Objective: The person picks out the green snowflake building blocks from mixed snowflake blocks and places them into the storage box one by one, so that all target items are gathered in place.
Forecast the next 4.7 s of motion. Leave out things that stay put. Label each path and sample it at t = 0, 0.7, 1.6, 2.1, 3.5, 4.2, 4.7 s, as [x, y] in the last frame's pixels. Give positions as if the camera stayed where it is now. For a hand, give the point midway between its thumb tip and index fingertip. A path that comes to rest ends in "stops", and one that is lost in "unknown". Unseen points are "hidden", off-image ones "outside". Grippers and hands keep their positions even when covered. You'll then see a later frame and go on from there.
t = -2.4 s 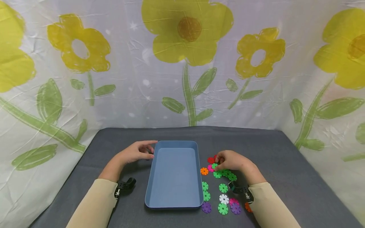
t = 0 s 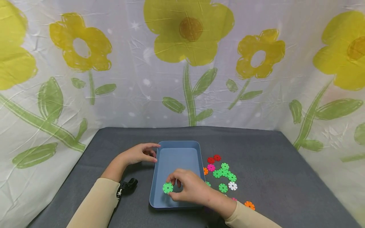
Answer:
green snowflake block: [168, 188] [166, 201] [159, 201] stops
green snowflake block: [225, 167] [225, 167] [225, 167] [225, 167] [225, 167] [226, 163] [224, 158]
right hand: [165, 187] [163, 200] [175, 172] [194, 152] [220, 165] [222, 162] [221, 161]

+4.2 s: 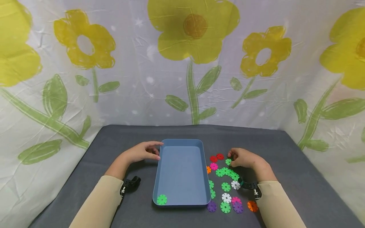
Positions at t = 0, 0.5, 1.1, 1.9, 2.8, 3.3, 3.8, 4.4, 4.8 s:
green snowflake block: [229, 162] [227, 157] [226, 162] [218, 146] [186, 156] [170, 169] [164, 187] stops
right hand: [225, 161] [223, 160] [221, 162] [213, 147] [184, 158] [168, 170] [162, 186] [169, 176] [185, 156]

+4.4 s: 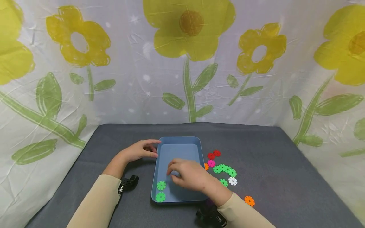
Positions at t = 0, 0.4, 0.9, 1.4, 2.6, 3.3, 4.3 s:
green snowflake block: [217, 169] [217, 169] [217, 169] [217, 169] [205, 151] [174, 159] [163, 168]
right hand: [166, 174] [183, 154] [200, 147] [211, 164] [202, 148] [172, 155] [164, 170]

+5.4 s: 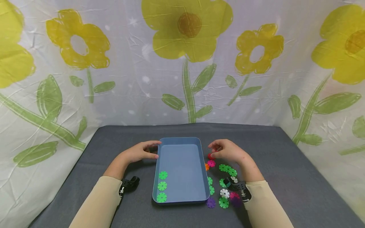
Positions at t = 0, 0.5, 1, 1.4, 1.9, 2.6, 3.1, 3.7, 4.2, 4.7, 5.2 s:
green snowflake block: [222, 168] [222, 167] [219, 160] [214, 148] [193, 140] [170, 157] [163, 166] stops
right hand: [205, 151] [216, 167] [215, 162] [207, 147] [187, 140] [165, 157] [162, 162] [163, 163] [171, 151] [200, 152] [223, 168]

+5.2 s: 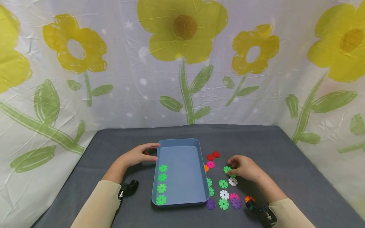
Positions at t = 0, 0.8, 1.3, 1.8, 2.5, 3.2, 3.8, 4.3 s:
green snowflake block: [233, 174] [221, 155] [191, 148] [168, 156] [163, 161] stops
green snowflake block: [227, 170] [227, 170] [227, 170] [227, 170] [227, 170] [227, 169] [226, 168] [210, 161]
right hand: [222, 169] [215, 157] [185, 149] [163, 157] [160, 157] [193, 160] [220, 169] [205, 162]

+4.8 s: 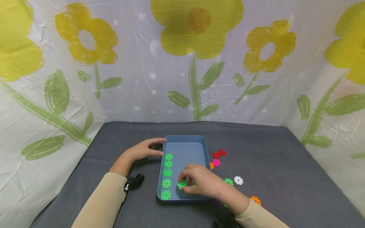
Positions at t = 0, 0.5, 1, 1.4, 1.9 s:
green snowflake block: [182, 184] [178, 195] stops
right hand: [177, 185] [181, 176] [213, 178] [215, 177] [213, 166]

